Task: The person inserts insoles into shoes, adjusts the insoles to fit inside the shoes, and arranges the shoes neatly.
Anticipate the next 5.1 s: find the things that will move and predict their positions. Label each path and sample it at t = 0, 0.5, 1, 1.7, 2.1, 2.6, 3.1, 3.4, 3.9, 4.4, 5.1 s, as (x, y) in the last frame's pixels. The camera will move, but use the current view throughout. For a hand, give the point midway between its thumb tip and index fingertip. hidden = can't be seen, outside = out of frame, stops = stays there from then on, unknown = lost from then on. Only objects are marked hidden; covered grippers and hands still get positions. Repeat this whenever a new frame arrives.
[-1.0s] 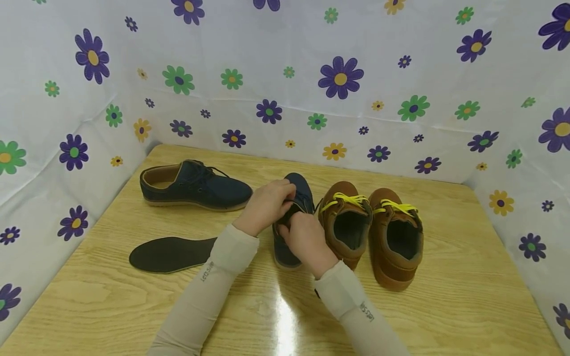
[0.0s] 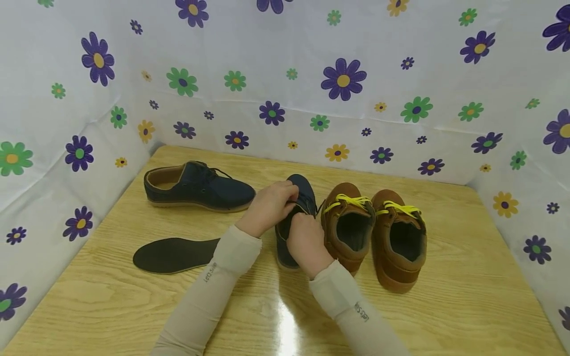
right hand: (286, 227) (281, 234) (279, 233) (271, 243) (272, 246) (274, 240) (296, 212) (295, 219) (296, 220) (291, 220) (304, 226)

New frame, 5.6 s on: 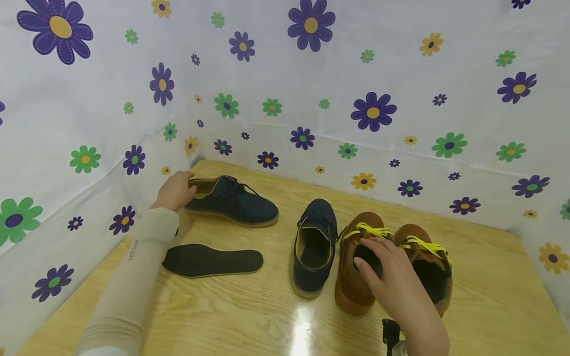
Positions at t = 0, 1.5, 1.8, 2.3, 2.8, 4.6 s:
navy blue shoe: (229, 202) (252, 207) (263, 209) (279, 218) (285, 225) (292, 231)
left hand: (192, 180) (215, 198) (226, 205) (243, 217) (251, 229) (242, 229)
right hand: (345, 245) (365, 245) (368, 245) stops

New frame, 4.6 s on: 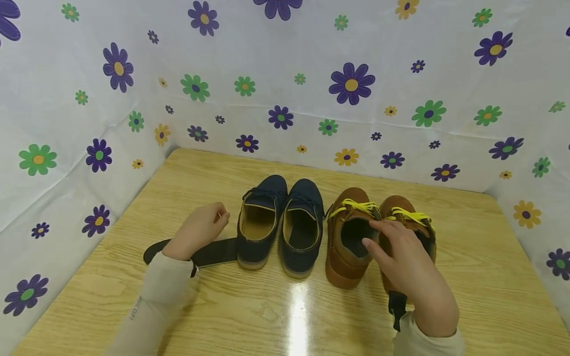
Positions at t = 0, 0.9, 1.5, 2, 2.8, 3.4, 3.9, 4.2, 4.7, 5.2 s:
black insole: (205, 255) (197, 246) (180, 234) (172, 228) (210, 215) (255, 207) (290, 215) (290, 214) (300, 218) (318, 204)
left hand: (225, 219) (218, 243) (216, 239) (207, 234) (224, 214) (263, 206) (293, 216) (298, 218) (290, 213) (246, 174)
right hand: (353, 228) (350, 230) (340, 229) (327, 230) (327, 230) (324, 214) (306, 214) (306, 220) (316, 219) (346, 213)

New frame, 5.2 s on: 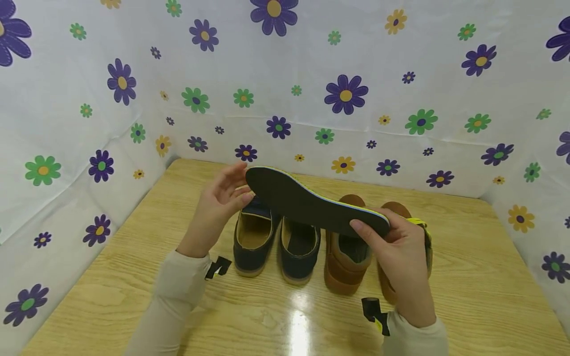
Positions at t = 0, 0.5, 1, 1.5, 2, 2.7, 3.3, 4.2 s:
navy blue shoe: (256, 230) (256, 230) (256, 230) (256, 230) (256, 230) (256, 230) (256, 230) (251, 220)
black insole: (313, 208) (301, 197) (282, 196) (290, 209) (289, 214) (285, 224) (283, 254) (269, 280)
left hand: (244, 181) (255, 186) (239, 184) (258, 203) (269, 210) (262, 203) (246, 204) (246, 208)
right hand: (342, 217) (331, 212) (320, 208) (294, 212) (290, 215) (275, 232) (274, 240) (256, 255)

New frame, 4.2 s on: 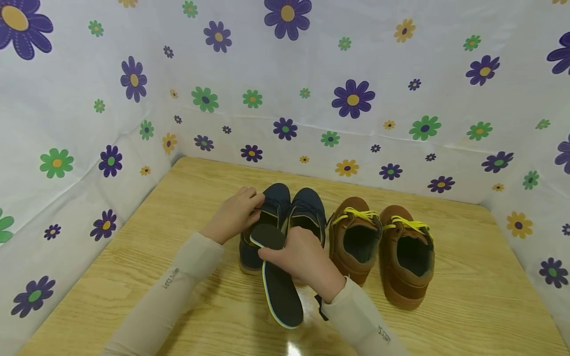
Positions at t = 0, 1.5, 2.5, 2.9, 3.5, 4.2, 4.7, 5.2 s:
black insole: (278, 277) (257, 253) (258, 240) (254, 247) (253, 243) (259, 228) stops
right hand: (265, 252) (248, 227) (244, 251) (244, 240) (244, 235) (245, 253) (247, 243) (247, 233)

